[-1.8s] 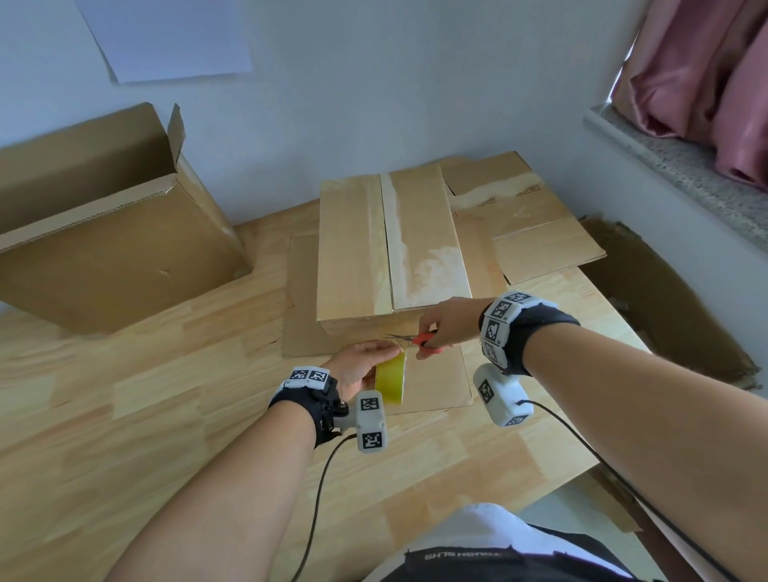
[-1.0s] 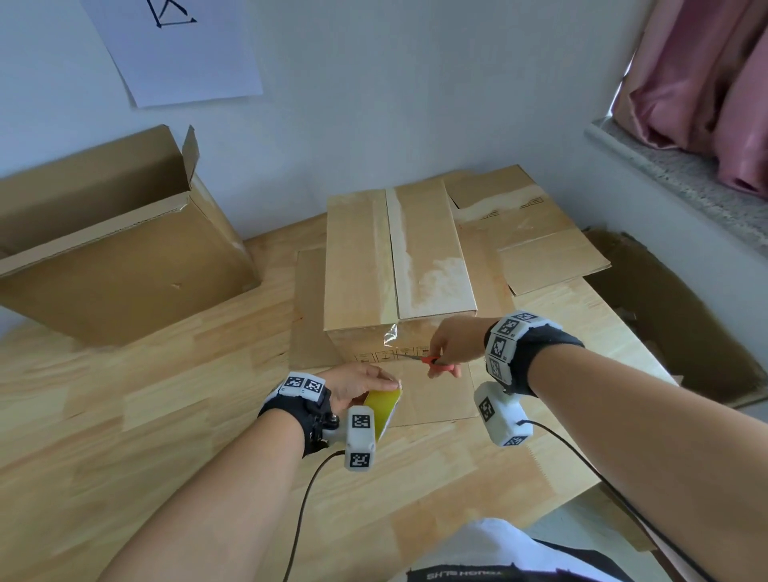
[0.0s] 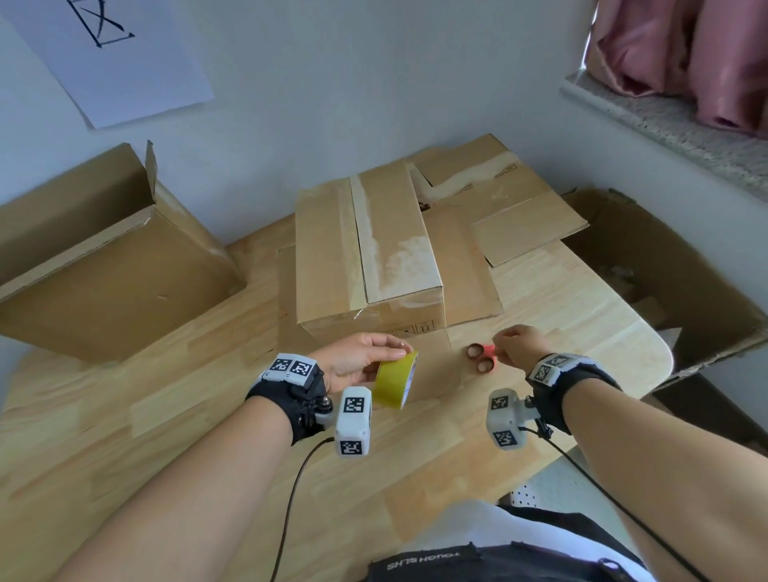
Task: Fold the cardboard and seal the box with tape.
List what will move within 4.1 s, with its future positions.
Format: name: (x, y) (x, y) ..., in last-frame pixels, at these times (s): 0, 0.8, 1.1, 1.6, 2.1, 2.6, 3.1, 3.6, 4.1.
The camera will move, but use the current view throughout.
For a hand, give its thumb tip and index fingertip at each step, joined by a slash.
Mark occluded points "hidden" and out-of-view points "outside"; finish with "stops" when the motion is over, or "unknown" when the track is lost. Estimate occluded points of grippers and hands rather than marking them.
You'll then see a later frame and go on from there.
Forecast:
yellow tape roll: (395, 379) (482, 335) (538, 317) (549, 322) (554, 317) (560, 312) stops
left hand: (404, 356)/(411, 351) (470, 317)/(482, 299) (482, 294)/(484, 270) (457, 278)/(466, 276) (398, 264)/(399, 253) (373, 280)/(374, 265) (303, 296)/(313, 290) (323, 331)/(351, 290) (318, 330)/(353, 293)
right hand: (496, 345)/(497, 352) (488, 304)/(488, 302) (537, 290)/(534, 289) (558, 299)/(553, 292) (473, 246)/(464, 241) (381, 279)/(381, 280) (399, 333)/(396, 334) (379, 300)/(376, 322) (378, 311)/(377, 316)

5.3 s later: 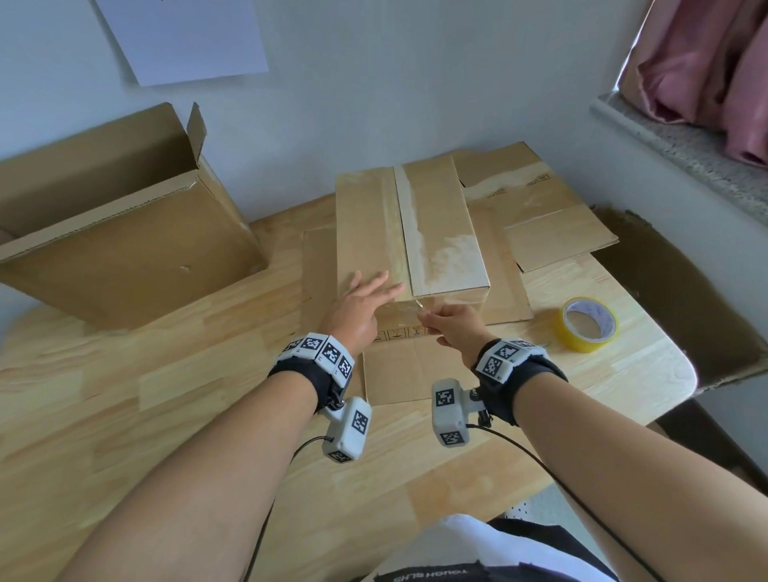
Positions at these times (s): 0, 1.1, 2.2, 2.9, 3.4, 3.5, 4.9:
cardboard box with white labels: (409, 246) (411, 242) (409, 239) (402, 251) (378, 256) (380, 257) (397, 271)
left hand: (360, 314)/(403, 282) (419, 317)/(406, 289) (411, 287)/(422, 261) (410, 271)/(400, 245) (393, 266)/(400, 252) (378, 262)/(377, 237) (326, 225)/(316, 229)
right hand: (418, 314)/(423, 322) (422, 311)/(419, 316) (461, 267)/(473, 266) (469, 258)/(470, 242) (430, 253)/(439, 215) (430, 262)/(433, 228) (423, 265)/(438, 232)

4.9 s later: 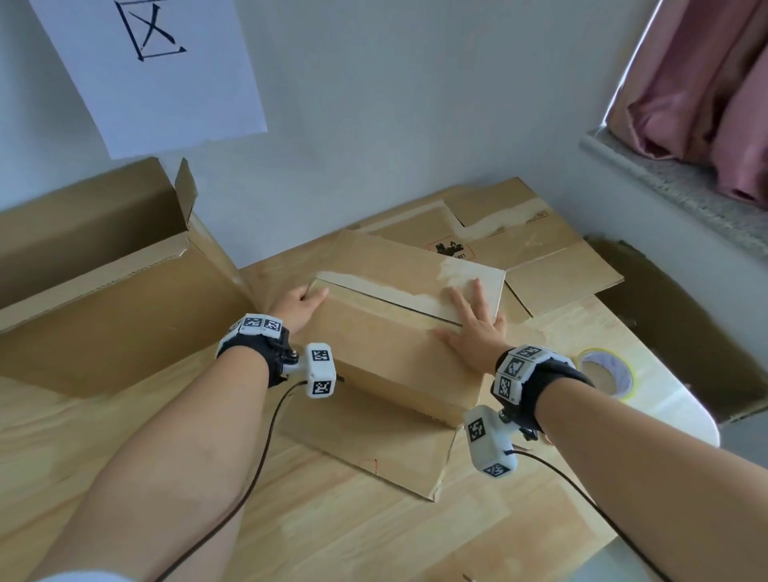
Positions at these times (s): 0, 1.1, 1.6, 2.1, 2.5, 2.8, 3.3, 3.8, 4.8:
cardboard box with white labels: (402, 326) (405, 286) (428, 274) (437, 273) (408, 216) (418, 250) (412, 287) (406, 293) (427, 286)
left hand: (329, 286)/(316, 286) (424, 218)/(421, 207) (330, 267)/(301, 240) (355, 282)/(350, 302) (366, 265)/(373, 272) (377, 295)/(380, 297) (396, 354)/(381, 340) (338, 372)/(308, 331) (353, 355)/(368, 304)
right hand: (434, 327)/(447, 290) (459, 248)/(470, 258) (477, 233)/(498, 237) (498, 243)/(515, 245) (488, 262)/(497, 250) (468, 307)/(470, 289) (483, 323)/(492, 327) (463, 337)/(505, 281) (574, 291)/(571, 271)

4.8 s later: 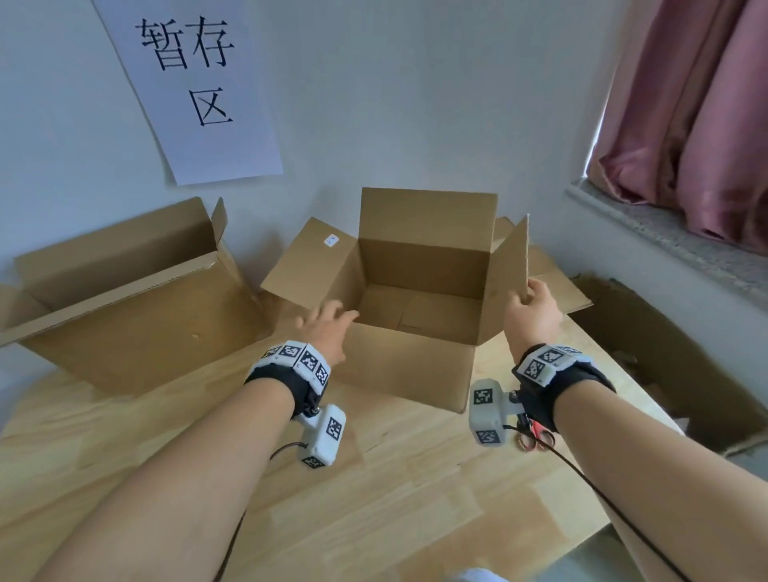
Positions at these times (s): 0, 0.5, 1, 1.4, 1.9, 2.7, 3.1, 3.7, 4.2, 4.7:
cardboard box with white labels: (414, 306) (403, 321) (330, 380) (262, 386) (149, 404) stops
PICO cardboard carton with torn flap: (552, 276) (552, 276) (552, 276) (552, 276) (552, 276) (552, 276) (552, 276) (552, 276) (471, 217) (518, 161)
left hand: (339, 351)/(354, 310) (398, 408)/(402, 373) (361, 469)/(344, 451) (337, 451)/(323, 418) (217, 454)/(208, 455) (273, 345)/(291, 286) (377, 340)/(382, 321) (371, 312)/(374, 320) (373, 330)/(377, 335) (395, 275)/(403, 282)
right hand: (516, 294)/(518, 281) (546, 329)/(535, 302) (472, 346)/(463, 332) (354, 349)/(366, 369) (313, 345)/(317, 348) (436, 331)/(431, 338) (535, 302)/(526, 308) (515, 298)/(508, 304) (503, 325)/(506, 318) (519, 283)/(529, 270)

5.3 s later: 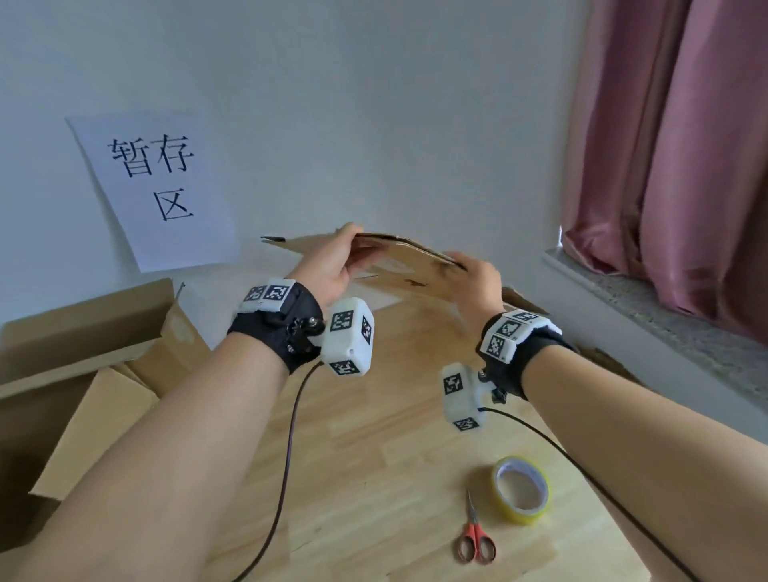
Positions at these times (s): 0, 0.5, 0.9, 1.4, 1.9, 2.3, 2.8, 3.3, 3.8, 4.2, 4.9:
PICO cardboard carton with torn flap: (402, 266) (395, 251) (364, 252) (356, 248) (366, 271) (368, 286) (347, 233) (380, 267) (375, 281) (370, 283) (368, 338)
left hand: (361, 227)/(371, 238) (336, 210)/(314, 190) (249, 230)/(239, 255) (235, 277)/(241, 298) (242, 313)/(248, 340) (235, 355)/(254, 380) (284, 293)/(251, 287) (282, 279)/(254, 291) (271, 270)/(251, 291) (269, 260)/(263, 276) (345, 286)/(336, 285)
right hand: (440, 266)/(434, 260) (455, 211)/(455, 212) (494, 230)/(509, 228) (491, 288)/(500, 282) (497, 305)/(509, 333) (492, 303)/(496, 312) (417, 207)/(413, 194) (435, 171)/(443, 184) (445, 185)/(451, 204) (458, 203)/(457, 221) (463, 293)/(467, 303)

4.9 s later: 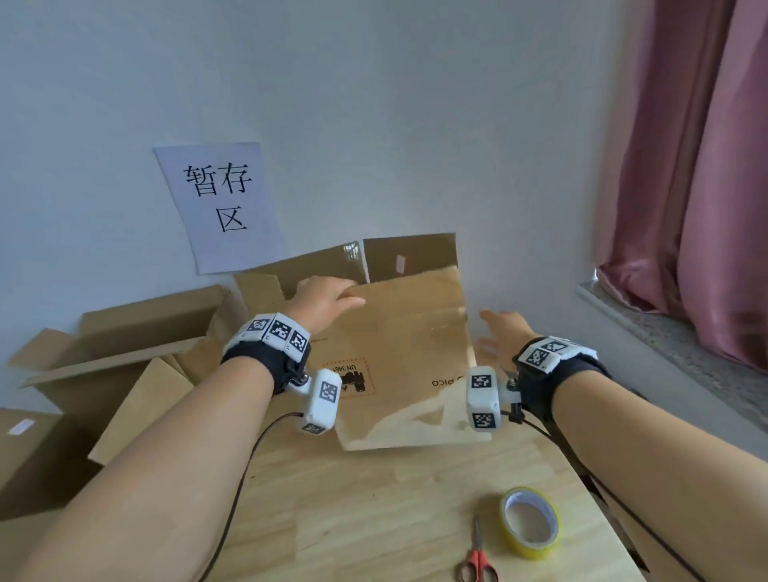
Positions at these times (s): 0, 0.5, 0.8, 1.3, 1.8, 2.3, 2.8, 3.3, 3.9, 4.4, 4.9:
PICO cardboard carton with torn flap: (384, 348) (375, 373) (352, 382) (321, 387) (319, 402) (359, 383) (376, 389) (369, 397) stops
left hand: (364, 297)/(358, 295) (370, 347)/(367, 353) (347, 366)/(344, 357) (337, 383)/(333, 383) (326, 397)/(331, 395) (309, 366)/(341, 384) (329, 394)/(328, 404) (338, 410)/(343, 407) (343, 422)/(345, 424) (333, 420)/(349, 428) (335, 419)/(341, 427)
right hand: (476, 312)/(482, 323) (447, 337)/(449, 338) (422, 347)/(426, 350) (381, 356)/(393, 369) (385, 369)/(401, 377) (423, 340)/(434, 361) (454, 371)/(450, 377) (446, 373)/(452, 386) (447, 366)/(451, 378) (449, 420)/(417, 407) (423, 453)/(423, 410)

